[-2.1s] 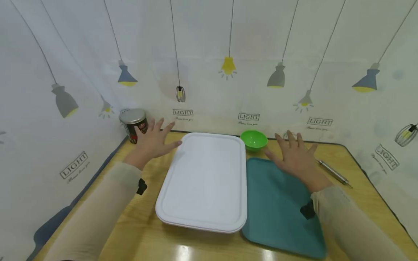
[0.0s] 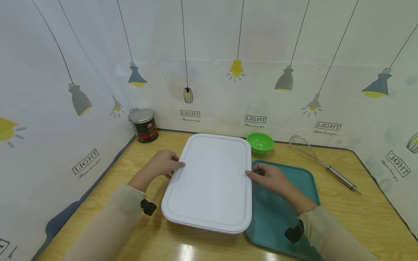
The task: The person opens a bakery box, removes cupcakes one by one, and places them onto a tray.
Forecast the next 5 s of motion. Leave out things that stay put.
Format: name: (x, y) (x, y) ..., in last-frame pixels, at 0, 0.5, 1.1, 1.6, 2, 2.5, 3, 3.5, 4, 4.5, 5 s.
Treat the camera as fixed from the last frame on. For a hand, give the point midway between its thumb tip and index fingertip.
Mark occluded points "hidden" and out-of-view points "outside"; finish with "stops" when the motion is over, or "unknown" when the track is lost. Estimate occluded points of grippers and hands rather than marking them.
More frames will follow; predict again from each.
white plastic box lid: (212, 180) (213, 180) (213, 181) (213, 180) (215, 177) (212, 174) (206, 172) (197, 168) (188, 166) (176, 164) (152, 161)
left hand: (184, 163) (184, 164) (184, 164) (184, 162) (185, 159) (183, 157) (177, 155) (169, 153) (159, 151) (148, 149) (125, 150)
right hand: (246, 172) (247, 171) (247, 170) (248, 171) (249, 168) (247, 165) (242, 163) (234, 160) (224, 157) (213, 154) (189, 154)

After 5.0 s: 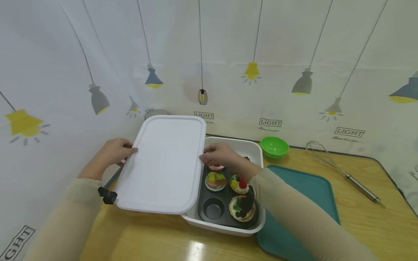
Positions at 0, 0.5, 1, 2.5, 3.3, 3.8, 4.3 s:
white plastic box lid: (166, 161) (148, 173) (149, 176) (151, 180) stops
left hand: (140, 149) (126, 161) (129, 164) (164, 143) (187, 162) (193, 155) (202, 148)
right hand: (202, 156) (183, 165) (184, 163) (212, 149) (234, 166) (240, 191) (239, 204)

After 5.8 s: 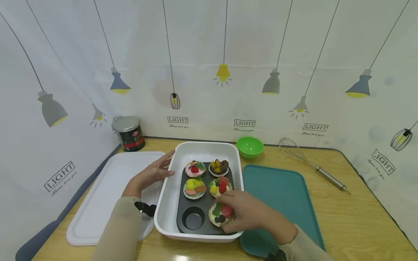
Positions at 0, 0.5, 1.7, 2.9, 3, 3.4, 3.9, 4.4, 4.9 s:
cupcake with dark berries, green leaf and red fruit: (221, 213) (221, 211) (240, 183) (259, 164) (259, 164) (259, 167) stops
right hand: (219, 209) (219, 206) (235, 182) (252, 161) stops

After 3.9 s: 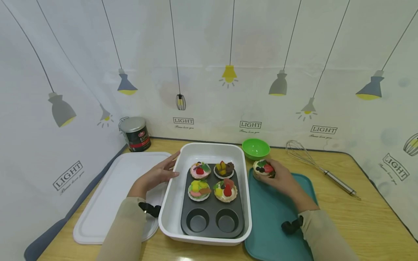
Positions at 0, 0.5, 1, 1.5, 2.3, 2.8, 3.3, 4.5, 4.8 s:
right hand: (258, 165) (257, 166) (256, 165) (257, 160) (238, 169) (224, 187) stops

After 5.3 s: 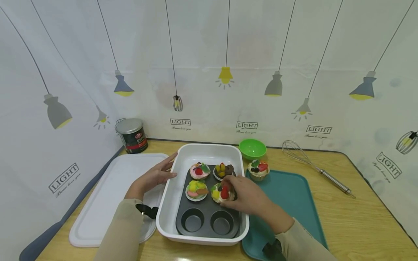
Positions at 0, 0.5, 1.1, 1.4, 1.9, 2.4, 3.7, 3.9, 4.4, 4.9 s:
cupcake with strawberry and yellow fruit: (223, 193) (222, 194) (222, 195) (223, 195) (222, 194) (223, 193) (261, 175) (270, 171) (280, 169) (283, 172)
right hand: (222, 190) (221, 191) (221, 192) (222, 192) (222, 189) (222, 188) (259, 170) (267, 168) (276, 166) (279, 168)

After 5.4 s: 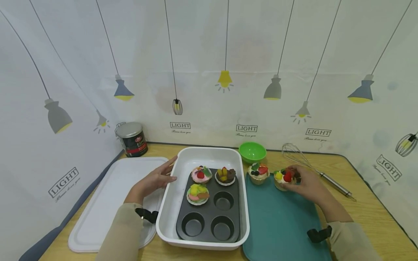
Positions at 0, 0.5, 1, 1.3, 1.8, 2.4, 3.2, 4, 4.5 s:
right hand: (281, 175) (280, 174) (280, 172) (280, 171) (246, 171) (195, 194) stops

